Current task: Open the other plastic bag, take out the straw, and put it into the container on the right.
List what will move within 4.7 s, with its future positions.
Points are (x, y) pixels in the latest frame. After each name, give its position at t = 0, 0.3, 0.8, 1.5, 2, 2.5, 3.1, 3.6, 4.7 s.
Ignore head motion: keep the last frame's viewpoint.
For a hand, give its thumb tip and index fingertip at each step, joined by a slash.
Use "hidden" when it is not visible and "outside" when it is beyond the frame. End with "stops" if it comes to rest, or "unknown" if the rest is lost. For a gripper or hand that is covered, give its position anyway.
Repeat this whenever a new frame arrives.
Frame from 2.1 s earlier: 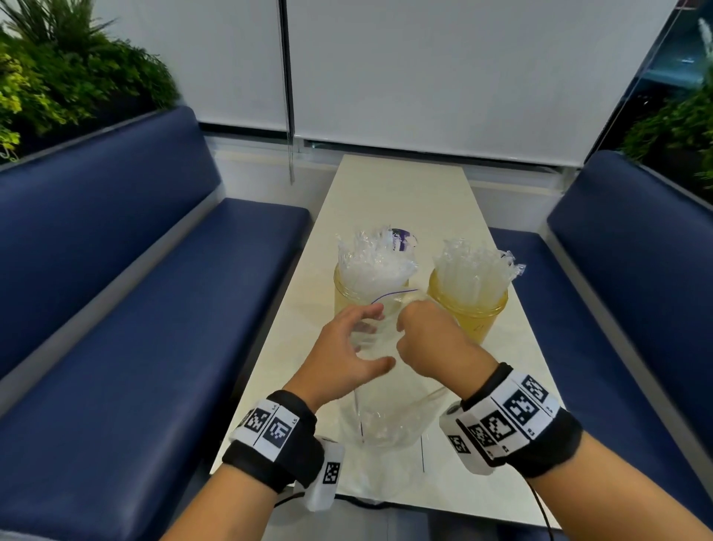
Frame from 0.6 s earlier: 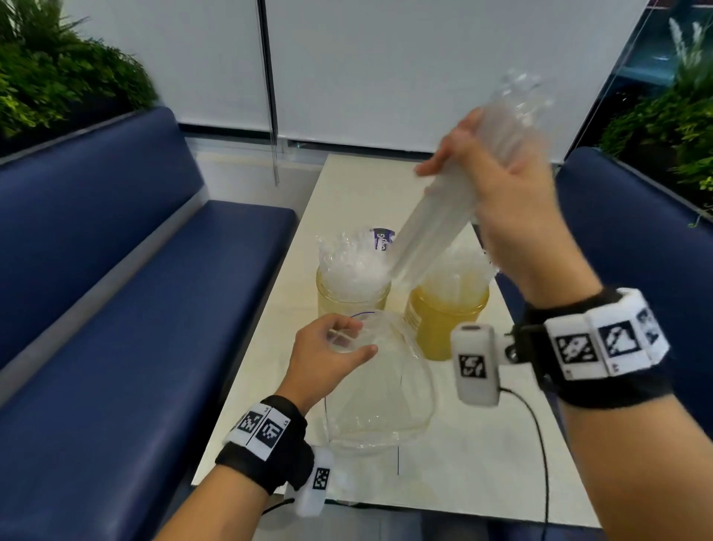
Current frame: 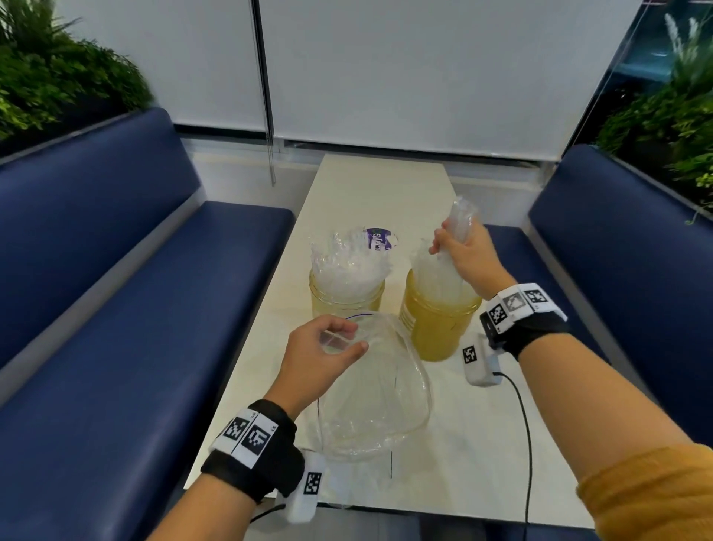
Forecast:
clear zip plastic bag: (374, 390) (375, 390) (375, 384) (365, 387) (373, 399) (384, 399) (373, 408) (380, 399) (385, 391)
bunch of wrapped clear straws: hidden hidden hidden hidden (355, 381) (339, 306) (366, 256) (476, 203) hidden
left hand: (365, 341)/(355, 328) (364, 341)/(355, 328) (346, 331)/(359, 323) (322, 317)/(350, 312) (359, 333)/(359, 313) (371, 327)/(363, 317) (378, 348)/(359, 346) (368, 340)/(358, 333) (346, 322)/(363, 323)
right hand: (440, 228)/(439, 229) (433, 243)/(472, 194) (435, 259)/(432, 240) (389, 395)/(349, 383) (347, 360)/(340, 332) (309, 293)/(331, 283) (337, 241)/(339, 246) (451, 185)/(451, 176) (445, 263)/(439, 249)

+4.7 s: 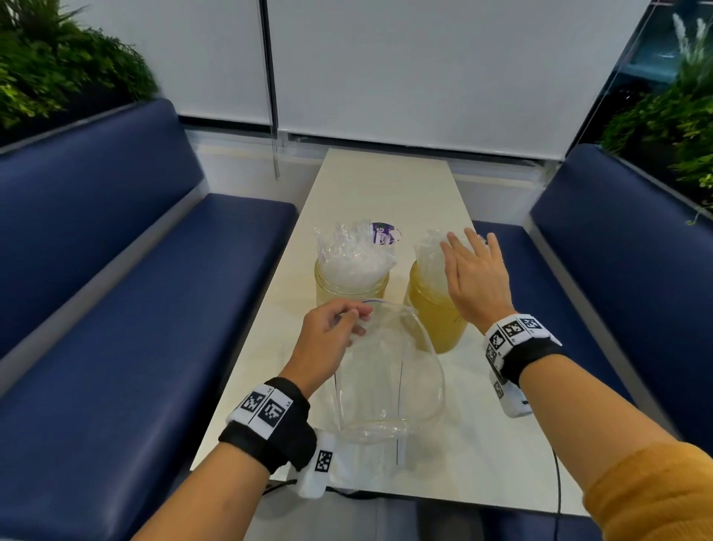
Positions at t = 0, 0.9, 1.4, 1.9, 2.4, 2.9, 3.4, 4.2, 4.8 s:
clear zip plastic bag: (389, 379) (363, 379) (370, 379) (381, 388) (390, 391) (379, 391) (388, 386) (384, 390) (379, 389)
bunch of wrapped clear straws: hidden hidden (353, 397) (363, 305) (354, 274) (344, 279) (487, 160) (484, 205) (465, 239)
left hand: (351, 311)/(368, 312) (336, 308)/(354, 316) (331, 307)/(352, 310) (383, 362)/(364, 311) (369, 316)/(362, 335) (368, 312)/(365, 325) (368, 328)/(357, 334) (363, 329)/(354, 335) (359, 328)/(350, 334)
right hand: (449, 256)/(443, 242) (363, 422)/(340, 400) (357, 387)/(340, 377) (347, 306)/(342, 303) (323, 207)/(339, 160) (309, 265)/(323, 251) (482, 107)/(477, 115) (480, 171)/(475, 173) (445, 227)/(468, 196)

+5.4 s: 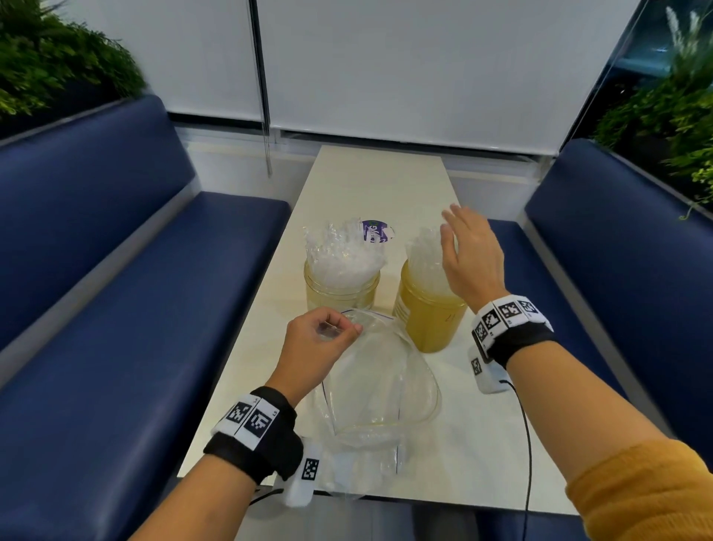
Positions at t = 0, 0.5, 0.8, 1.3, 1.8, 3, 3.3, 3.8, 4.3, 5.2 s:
clear zip plastic bag: (379, 387) (375, 390) (362, 378) (362, 369) (386, 321) (355, 360) (377, 372) stops
bunch of wrapped clear straws: hidden hidden hidden (338, 401) (347, 317) (490, 187) (506, 183) (542, 176) (518, 182) (491, 186)
left hand: (358, 325)/(350, 331) (331, 311)/(348, 320) (324, 307)/(343, 311) (336, 316)/(353, 308) (316, 322)/(326, 319) (273, 353)/(287, 345) (339, 229)/(345, 222) (468, 244)/(462, 218) (451, 258)/(443, 271) (456, 264)/(441, 251)
right hand: (448, 226)/(448, 212) (339, 311)/(346, 318) (361, 399)/(318, 373) (339, 406)/(328, 386) (335, 335)/(327, 335) (490, 149)/(481, 151) (513, 136)/(506, 141) (551, 128)/(554, 130) (537, 139)/(548, 135) (480, 147)/(483, 140)

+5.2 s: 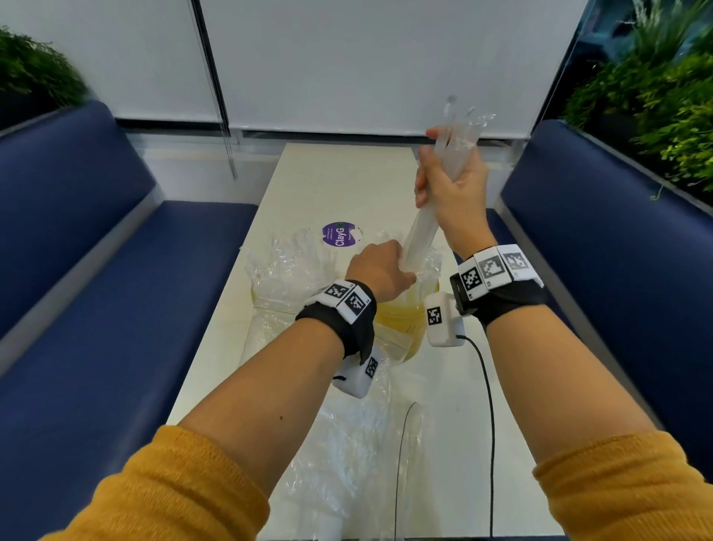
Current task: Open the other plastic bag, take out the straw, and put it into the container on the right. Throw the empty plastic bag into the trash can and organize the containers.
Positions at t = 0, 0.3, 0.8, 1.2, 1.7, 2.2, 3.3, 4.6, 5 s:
clear zip plastic bag: (334, 407) (334, 407) (334, 407) (334, 407) (334, 407) (334, 407) (334, 407) (333, 441) (322, 445)
flat empty clear plastic bag: (373, 474) (373, 474) (373, 474) (373, 474) (373, 474) (373, 474) (373, 474) (322, 488) (324, 486)
bunch of wrapped clear straws: (440, 190) (440, 188) (461, 175) (426, 219) hidden hidden hidden hidden hidden
left hand: (414, 273)/(399, 259) (405, 277)/(402, 244) (411, 280)/(399, 232) (417, 268)/(401, 223) (430, 194)/(420, 213) (420, 224)/(417, 205) (280, 251)/(282, 236) (235, 386)/(246, 396) (298, 367)/(291, 379)
right hand: (423, 147)/(426, 138) (427, 146)/(431, 138) (466, 121)/(473, 118) (411, 190)/(416, 190) (399, 232)/(401, 232) (395, 258)/(408, 219) (290, 244)/(293, 238) (384, 370)/(379, 378) (310, 352)/(315, 334)

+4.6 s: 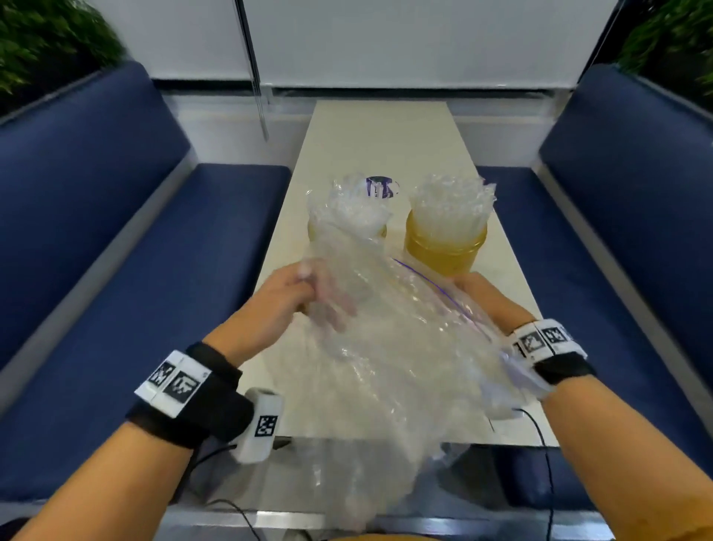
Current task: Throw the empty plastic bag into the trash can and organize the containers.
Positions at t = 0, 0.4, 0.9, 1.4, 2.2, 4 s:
clear zip plastic bag: (396, 351) (385, 355) (377, 359) (373, 348) (367, 313) hidden
flat empty clear plastic bag: (390, 385) (391, 384) (387, 378) (377, 366) (368, 324) hidden
left hand: (315, 296)/(325, 304) (358, 293)/(351, 305) (315, 306)/(334, 306) (326, 310)/(291, 229) (305, 298)/(311, 296) unknown
right hand: (436, 298)/(433, 303) (379, 269)/(378, 258) (434, 305)/(417, 266) (419, 331)/(413, 324) (416, 316)/(408, 296) unknown

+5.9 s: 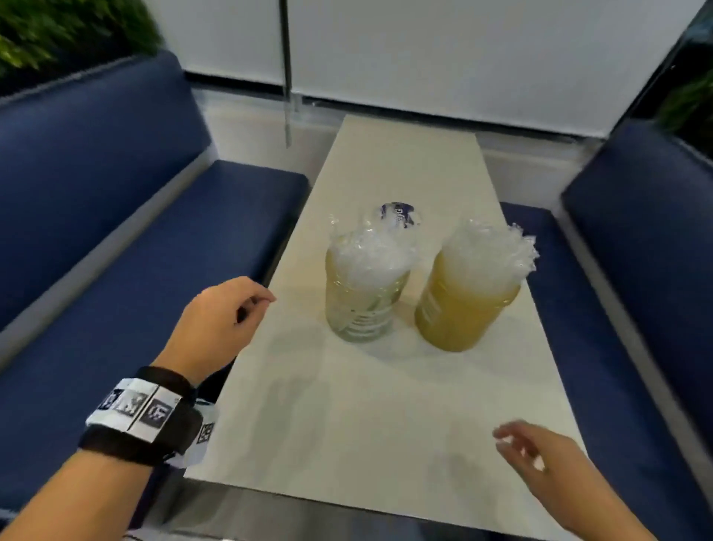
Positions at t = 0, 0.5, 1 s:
pale clear container of wrapped utensils: (367, 284) (374, 285) (377, 255)
yellow container of straws: (468, 292) (464, 293) (445, 270)

